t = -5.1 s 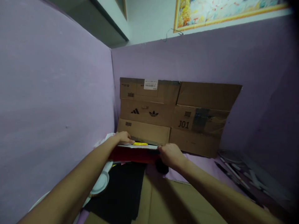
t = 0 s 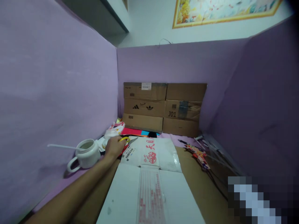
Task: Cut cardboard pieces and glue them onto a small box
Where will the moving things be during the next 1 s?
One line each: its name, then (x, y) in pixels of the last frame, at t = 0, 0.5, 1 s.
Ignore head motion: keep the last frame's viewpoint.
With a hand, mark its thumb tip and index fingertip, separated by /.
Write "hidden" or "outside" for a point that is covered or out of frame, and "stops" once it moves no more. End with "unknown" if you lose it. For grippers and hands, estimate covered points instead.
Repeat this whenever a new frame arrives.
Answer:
yellow and red scissors: (127, 143) (133, 154) (132, 153)
flattened white and brown cardboard box: (150, 184) (152, 190) (151, 180)
left hand: (126, 137)/(124, 138) (135, 166)/(134, 159) (137, 165)/(137, 162)

